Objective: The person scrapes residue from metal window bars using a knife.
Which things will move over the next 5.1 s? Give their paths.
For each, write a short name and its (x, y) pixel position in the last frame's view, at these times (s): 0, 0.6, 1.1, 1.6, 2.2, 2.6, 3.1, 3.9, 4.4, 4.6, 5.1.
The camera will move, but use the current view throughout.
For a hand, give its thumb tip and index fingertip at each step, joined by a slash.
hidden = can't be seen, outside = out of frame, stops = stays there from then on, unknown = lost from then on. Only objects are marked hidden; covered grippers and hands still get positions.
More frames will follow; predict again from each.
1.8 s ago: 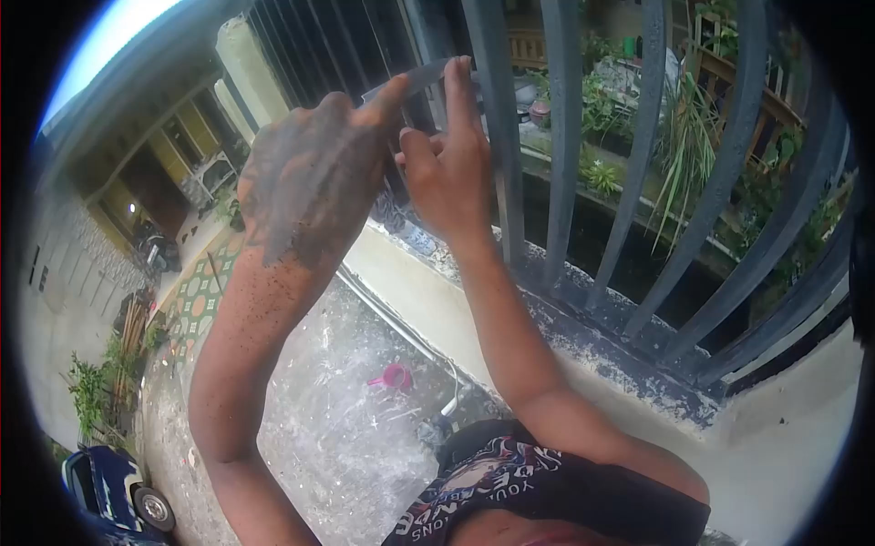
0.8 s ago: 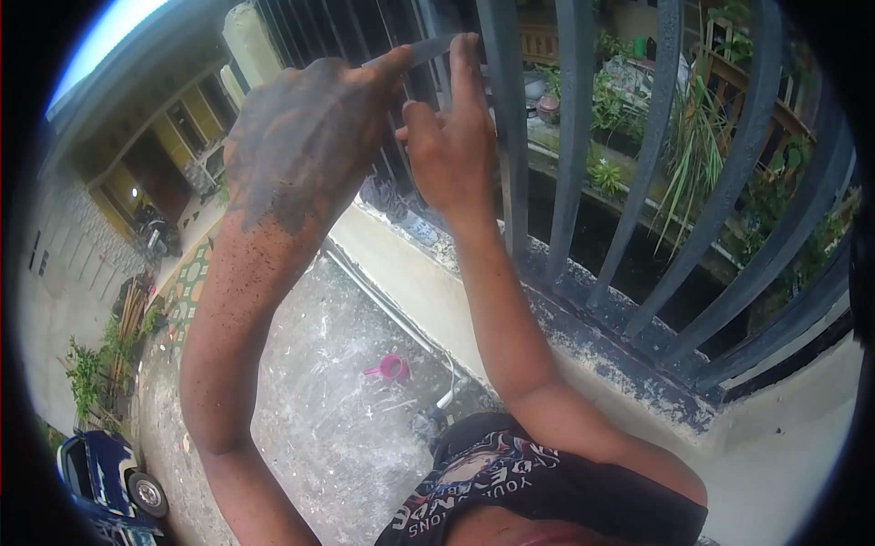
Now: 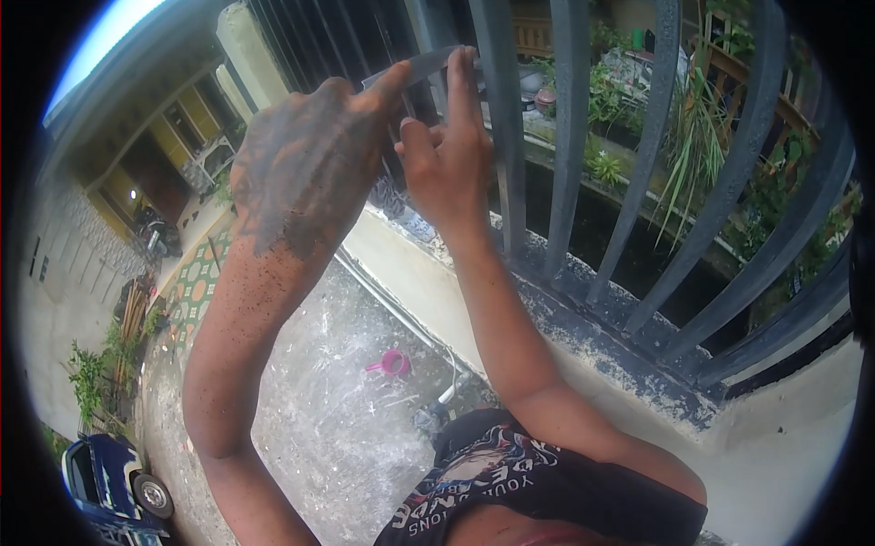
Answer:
steel knife with pale handle: (386, 76) (410, 151) (416, 162) (409, 160) (412, 152) (403, 142) (409, 156) (405, 140) (403, 143) (402, 143) (398, 127)
left hand: (381, 116)/(407, 67) (398, 198)/(416, 137) (416, 177)/(405, 217) (418, 150)/(424, 166) (411, 146)/(420, 172) (406, 134)/(415, 163) (406, 146)/(415, 171) (406, 129)/(414, 162) (403, 129)/(408, 156) (408, 134)/(412, 162) (401, 115)/(411, 145)
right hand: (408, 126)/(464, 59) (436, 162)/(463, 106) (431, 154)/(470, 106) (437, 127)/(473, 94) (434, 117)/(472, 85) (426, 104)/(467, 70) (431, 114)/(474, 83) (429, 98)/(468, 65) (430, 105)/(465, 73) (429, 101)/(465, 69) (431, 83)/(467, 56)

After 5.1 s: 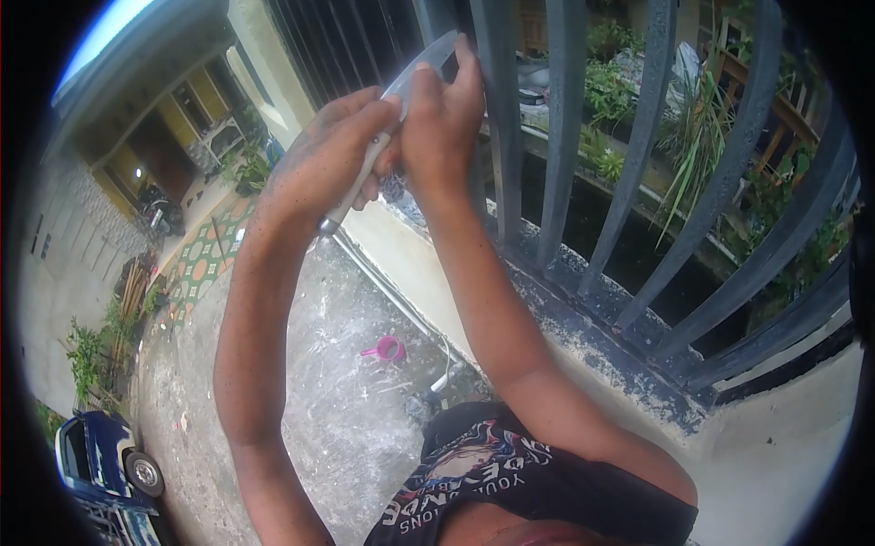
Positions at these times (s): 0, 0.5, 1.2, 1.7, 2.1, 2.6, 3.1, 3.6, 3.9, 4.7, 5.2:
steel knife with pale handle: (394, 108) (409, 143) (401, 132) (397, 107) (393, 104) (404, 129) (389, 82) (387, 67) (381, 60) (385, 133) (384, 135)
left hand: (396, 96)/(405, 126) (414, 135)/(414, 163) (409, 120)/(408, 146) (400, 98)/(400, 130) (399, 95)/(400, 120) (406, 116)/(404, 144) (394, 63)/(387, 99) (384, 59)/(383, 92) (382, 49)/(376, 86) (388, 124)/(387, 157) (387, 124)/(389, 156)
right hand: (428, 67)/(467, 42) (438, 109)/(467, 82) (435, 94)/(470, 72) (431, 73)/(464, 53) (434, 70)/(467, 51) (437, 93)/(467, 72) (431, 47)/(464, 33) (424, 43)/(455, 32) (424, 33)/(461, 22) (421, 98)/(459, 74) (420, 99)/(461, 74)

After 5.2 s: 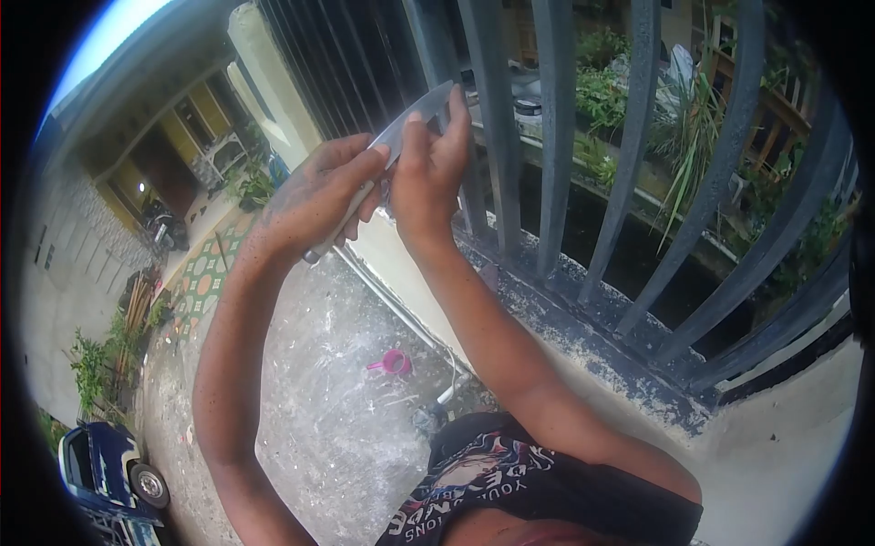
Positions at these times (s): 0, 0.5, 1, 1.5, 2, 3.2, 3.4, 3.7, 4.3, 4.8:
steel knife with pale handle: (384, 153) (365, 80) (359, 48) (363, 15) (364, 47) outside (347, 16) (345, 9) outside outside
left hand: (387, 143)/(390, 173) (339, 121)/(366, 74) (353, 76)/(360, 44) (339, 37)/(344, 15) (339, 77)/(347, 53) outside (317, 22)/(320, 17) outside outside (298, 1)/outside
right hand: (418, 117)/(457, 91) (407, 58)/(448, 45) (402, 67)/(438, 31) (398, 56)/outside (403, 104)/(446, 42) (388, 35)/outside (394, 70)/(441, 12) (375, 26)/outside (374, 26)/outside (386, 40)/outside

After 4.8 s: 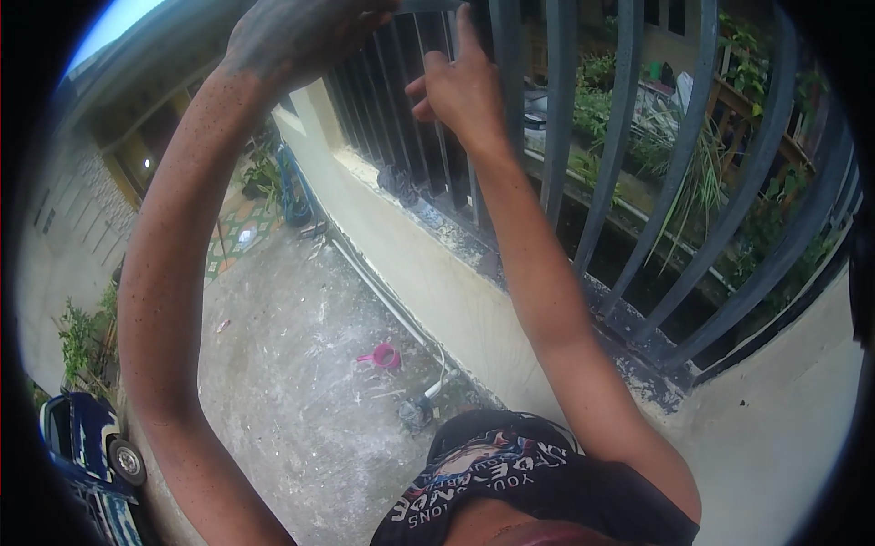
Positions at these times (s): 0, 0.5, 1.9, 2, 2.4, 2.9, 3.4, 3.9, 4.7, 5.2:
steel knife with pale handle: (403, 5) hidden outside hidden hidden hidden hidden hidden (295, 311) (285, 148)
left hand: (378, 13)/(372, 7) outside outside outside outside outside outside outside (293, 323)/(288, 317) (278, 171)/(274, 154)
right hand: (435, 56)/(470, 10) (436, 25)/outside (432, 8)/outside outside outside outside outside outside (327, 161)/(310, 121) (350, 82)/(349, 56)

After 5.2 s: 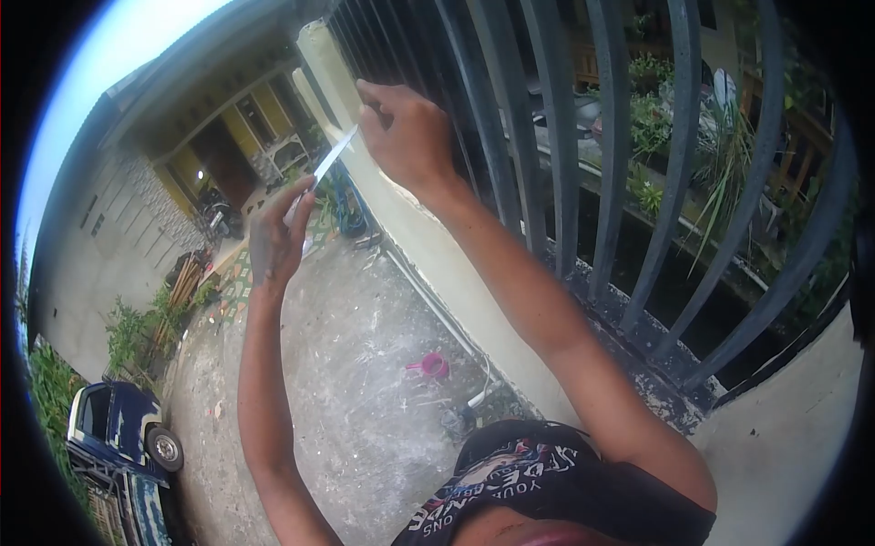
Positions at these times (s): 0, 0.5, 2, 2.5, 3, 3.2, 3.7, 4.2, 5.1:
steel knife with pale handle: (317, 175) (417, 66) (421, 92) (419, 74) (409, 90) (418, 81) (414, 91) (417, 76) (418, 69)
left hand: (311, 195)/(309, 180) (404, 92)/(412, 65) (412, 118)/(418, 90) (412, 91)/(413, 71) (397, 112)/(401, 91) (408, 100)/(411, 79) (403, 108)/(404, 87) (410, 95)/(406, 80) (411, 84)/(408, 67)
right hand: (365, 116)/(362, 92) (425, 87)/(463, 46) (445, 112)/(475, 78) (451, 102)/(478, 61) (444, 118)/(474, 76) (449, 107)/(480, 69) (450, 120)/(477, 76) (450, 98)/(479, 59) (441, 98)/(476, 56)

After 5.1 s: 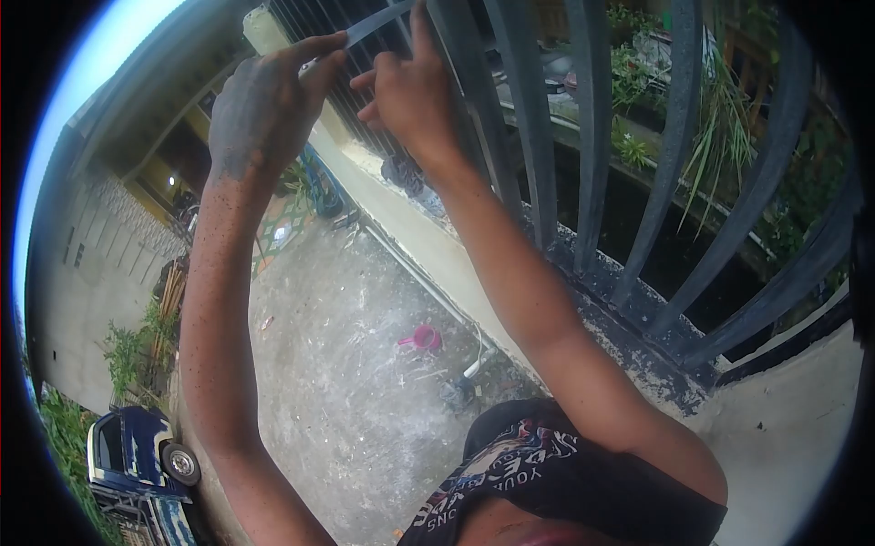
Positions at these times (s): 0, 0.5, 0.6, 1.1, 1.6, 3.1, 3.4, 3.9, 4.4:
steel knife with pale handle: (349, 37) (351, 39) (349, 38) (350, 15) (341, 33) outside outside outside outside
left hand: (339, 55)/(337, 37) (340, 58)/(334, 42) (338, 48)/(334, 31) (335, 28)/(332, 14) (330, 43)/(326, 30) (315, 10)/outside (317, 14)/(312, 0) outside (293, 8)/(288, 4)
right hand: (380, 65)/(420, 13) (386, 69)/(424, 19) (383, 63)/(421, 12) (383, 39)/outside (376, 64)/(421, 10) (366, 21)/outside (363, 19)/outside (359, 9)/outside (356, 13)/outside

